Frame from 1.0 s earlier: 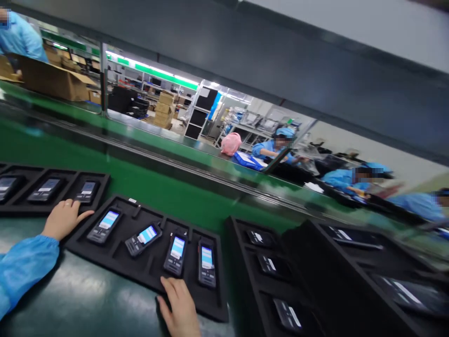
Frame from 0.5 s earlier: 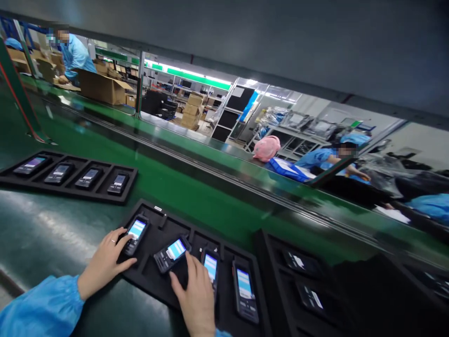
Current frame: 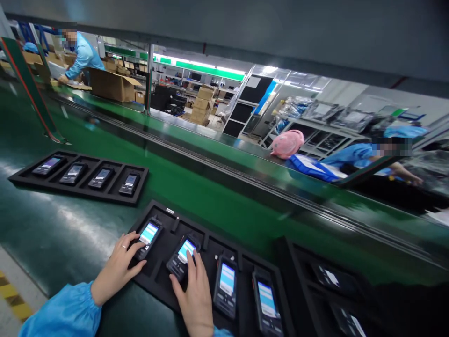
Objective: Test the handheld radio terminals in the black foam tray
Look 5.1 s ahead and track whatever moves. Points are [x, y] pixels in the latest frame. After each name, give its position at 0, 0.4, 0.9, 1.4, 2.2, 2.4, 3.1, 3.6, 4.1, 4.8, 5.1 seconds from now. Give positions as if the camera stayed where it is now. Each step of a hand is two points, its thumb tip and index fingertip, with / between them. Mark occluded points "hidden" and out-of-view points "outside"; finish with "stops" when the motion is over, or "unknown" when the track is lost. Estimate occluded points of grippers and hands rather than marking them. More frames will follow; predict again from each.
left hand: [138, 256]/[143, 246] [134, 259]/[144, 250] [134, 258]/[145, 250] [134, 259]/[144, 251] [147, 243]/[153, 228] [148, 244]/[154, 230] [148, 245]/[153, 228] [144, 242]/[148, 240] [144, 239]/[146, 236] stops
right hand: [174, 272]/[185, 252] [184, 283]/[183, 269] [181, 282]/[180, 269] [180, 284]/[178, 268] [180, 284]/[180, 267] [179, 284]/[182, 265] [184, 283]/[180, 269] stops

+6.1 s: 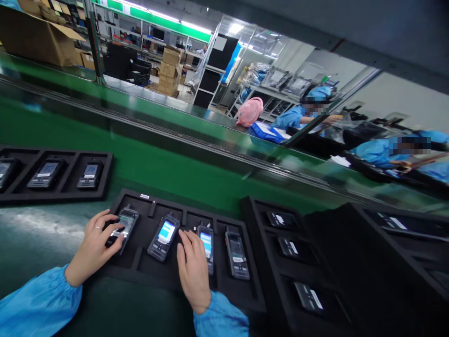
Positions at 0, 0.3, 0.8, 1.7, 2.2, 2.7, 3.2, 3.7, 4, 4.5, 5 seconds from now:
left hand: [119, 231]/[122, 229] [119, 231]/[122, 229] [118, 232]/[121, 229] [130, 242]/[136, 232] [187, 281]/[193, 270] [185, 282]/[194, 272] [184, 282]/[194, 272] [181, 280]/[191, 270] stops
right hand: [179, 246]/[176, 232] [175, 238]/[171, 227] [178, 240]/[173, 231] [250, 272]/[253, 262] [234, 300]/[229, 281] [234, 296]/[227, 282] [235, 297]/[227, 281] [235, 297]/[227, 282] [234, 296]/[226, 281] [228, 290]/[222, 283] [230, 293]/[224, 280]

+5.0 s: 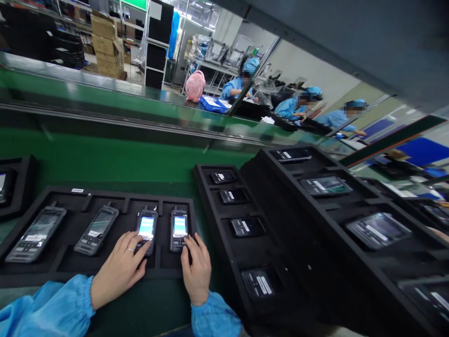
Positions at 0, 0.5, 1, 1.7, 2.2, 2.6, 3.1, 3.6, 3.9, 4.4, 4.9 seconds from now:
left hand: [140, 254]/[149, 242] [140, 255]/[149, 243] [142, 255]/[151, 243] [141, 254]/[151, 243] [146, 246]/[151, 229] [153, 235]/[152, 219] [150, 236]/[150, 217] [149, 236]/[148, 220] [146, 239]/[146, 236] [146, 240]/[149, 228] [147, 239]/[149, 227]
right hand: [186, 247]/[182, 239] [184, 247]/[181, 241] [184, 245]/[181, 242] [184, 246]/[181, 242] [187, 243]/[186, 234] [188, 229]/[188, 217] [182, 230]/[183, 218] [186, 230]/[184, 219] [189, 231]/[182, 227] stops

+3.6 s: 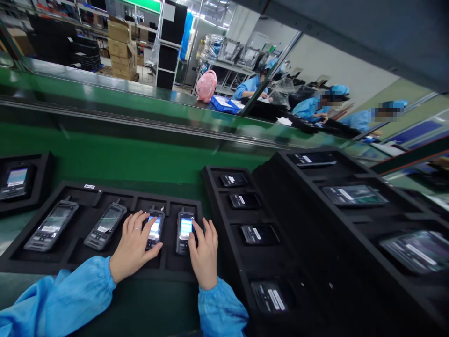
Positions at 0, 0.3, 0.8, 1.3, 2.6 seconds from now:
left hand: [154, 236]/[154, 219] [152, 239]/[152, 235] [151, 240]/[155, 228] [153, 239]/[156, 227] [147, 238]/[152, 224]
right hand: [192, 233]/[191, 221] [195, 235]/[189, 229] stops

